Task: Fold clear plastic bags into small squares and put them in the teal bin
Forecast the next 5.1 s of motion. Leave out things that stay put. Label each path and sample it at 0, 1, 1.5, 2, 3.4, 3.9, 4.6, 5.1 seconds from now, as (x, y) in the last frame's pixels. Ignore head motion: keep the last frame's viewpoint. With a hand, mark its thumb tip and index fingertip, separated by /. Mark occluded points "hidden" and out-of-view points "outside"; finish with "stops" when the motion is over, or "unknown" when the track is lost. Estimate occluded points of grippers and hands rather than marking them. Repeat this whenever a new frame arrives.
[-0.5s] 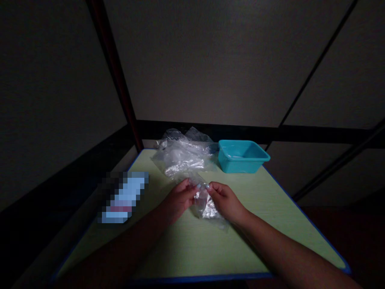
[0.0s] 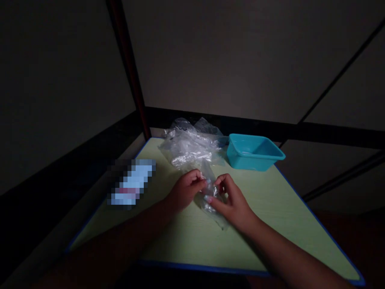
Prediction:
clear plastic bag: (209, 196) (207, 198) (209, 194) (209, 191) (201, 210) (203, 210) (210, 214) (217, 222)
left hand: (212, 181)/(202, 184) (199, 167)/(196, 176) (204, 173)/(200, 184) (206, 177)/(198, 185) (201, 196)/(207, 184) (203, 213)/(206, 180) (213, 232)/(219, 201) (214, 248)/(229, 219)
right hand: (207, 195)/(215, 187) (216, 180)/(219, 187) (222, 174)/(218, 184) unknown

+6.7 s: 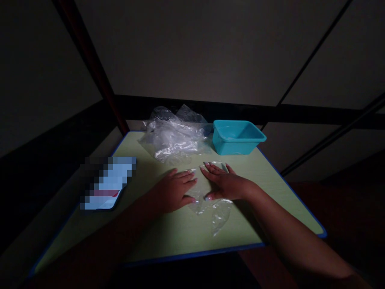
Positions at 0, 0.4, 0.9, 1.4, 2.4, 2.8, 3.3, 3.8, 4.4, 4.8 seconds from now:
clear plastic bag: (201, 197) (195, 194) (194, 200) (191, 199) (200, 194) (195, 198) (200, 187) (202, 190) (200, 190) (195, 196)
left hand: (194, 200)/(198, 183) (182, 175)/(177, 164) (182, 179)/(180, 174) (178, 167)/(170, 173) (196, 195)/(193, 171) (187, 184)/(188, 165) (193, 187)/(191, 175) (199, 198)/(189, 193) (200, 183)/(196, 171) (218, 212)/(217, 172)
right hand: (207, 200)/(200, 168) (210, 205)/(200, 171) (203, 216)/(191, 179) (202, 222)/(190, 181) (206, 178)/(211, 159) (201, 190)/(191, 172) (208, 181)/(201, 165) (206, 183)/(198, 167) (200, 193)/(198, 166) (196, 199)/(196, 166)

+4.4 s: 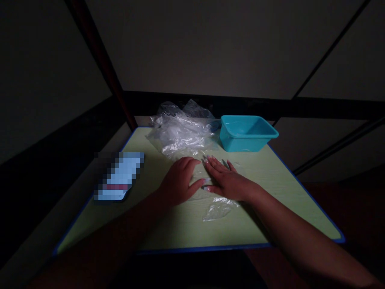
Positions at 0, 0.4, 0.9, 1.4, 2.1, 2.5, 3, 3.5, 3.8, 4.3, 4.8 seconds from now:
clear plastic bag: (206, 186) (201, 191) (203, 187) (206, 200) (206, 188) (203, 195) (203, 198) (200, 189) (201, 187) (203, 189) (200, 194)
left hand: (207, 178)/(202, 167) (224, 208)/(224, 169) (210, 189)/(194, 164) (211, 194)/(208, 166) (211, 192)/(204, 160) (203, 176)/(197, 154) (204, 199)/(201, 165) (195, 200)/(194, 162) (201, 197)/(201, 164) (200, 216)/(202, 170) (200, 187)/(205, 172)
right hand: (206, 189)/(204, 162) (201, 195)/(202, 162) (203, 195)/(204, 160) (199, 212)/(191, 177) (203, 200)/(201, 165) (198, 193)/(195, 166) (201, 214)/(189, 177) (210, 201)/(202, 165) (200, 177)/(198, 159) (208, 192)/(201, 167) (211, 212)/(198, 200)

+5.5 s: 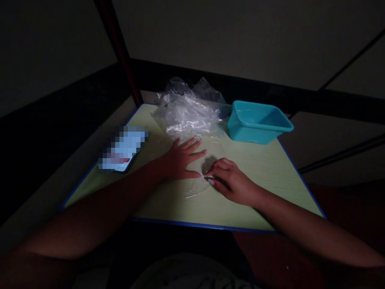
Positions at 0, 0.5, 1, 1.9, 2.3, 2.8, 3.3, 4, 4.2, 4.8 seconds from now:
left hand: (200, 177)/(207, 151) (199, 177)/(205, 152) (199, 175)/(206, 152) (203, 163)/(207, 162) (194, 164)/(205, 159) (200, 168)/(206, 166) (203, 164)/(199, 168) (205, 159)/(200, 170) (206, 172)/(202, 170) (202, 151)/(203, 152)
right hand: (211, 182)/(205, 179) (204, 195)/(201, 185) (203, 207)/(196, 200) (210, 189)/(200, 177) (209, 188)/(200, 176) (209, 190)/(200, 179) (208, 194)/(197, 184) (208, 198)/(194, 183) (208, 199)/(193, 183) (214, 211)/(199, 201)

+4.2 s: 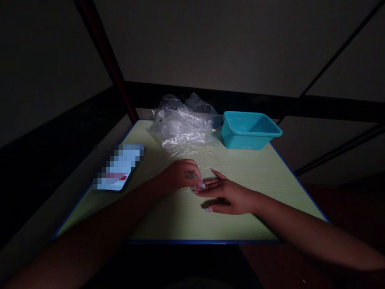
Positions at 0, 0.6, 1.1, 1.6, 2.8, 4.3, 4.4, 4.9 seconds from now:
clear plastic bag: (197, 178) (191, 185) (200, 186) (202, 192) (192, 193) (196, 195) (197, 195) (202, 195)
left hand: (204, 183)/(200, 182) (198, 164)/(200, 164) (197, 204)/(199, 163) (197, 179)/(197, 158) (179, 153)/(178, 152) (192, 172)/(195, 157) (191, 182)/(196, 161) (195, 183)/(198, 158)
right hand: (209, 213)/(192, 196) (216, 225)/(199, 215) (210, 188)/(204, 165) (214, 184)/(210, 161) (214, 187)/(207, 168) (209, 186)/(202, 163) (210, 184)/(203, 162) (215, 177)/(214, 155)

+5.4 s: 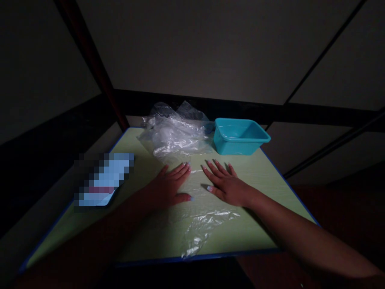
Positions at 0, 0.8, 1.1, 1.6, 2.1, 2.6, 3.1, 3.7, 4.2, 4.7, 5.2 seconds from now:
clear plastic bag: (199, 206) (192, 203) (189, 202) (188, 201) (188, 197) (195, 194) (197, 199) (196, 196) (196, 194) (196, 192) (201, 188)
left hand: (191, 198)/(192, 171) (182, 188)/(181, 163) (183, 180)/(181, 160) (185, 176)/(184, 160) (194, 199)/(189, 185) (196, 201)/(187, 201) (192, 204)/(186, 203) (192, 188)/(184, 194) (187, 188)/(180, 193) (185, 187)/(181, 190) (197, 202)/(199, 176)
right hand: (206, 188)/(202, 168) (202, 188)/(194, 168) (218, 275)/(193, 255) (219, 283)/(192, 260) (204, 232)/(189, 221) (207, 200)/(199, 193) (214, 222)/(216, 219) (217, 229)/(218, 213) (216, 214)/(219, 210) (211, 197)/(208, 191) (202, 248)/(189, 206)

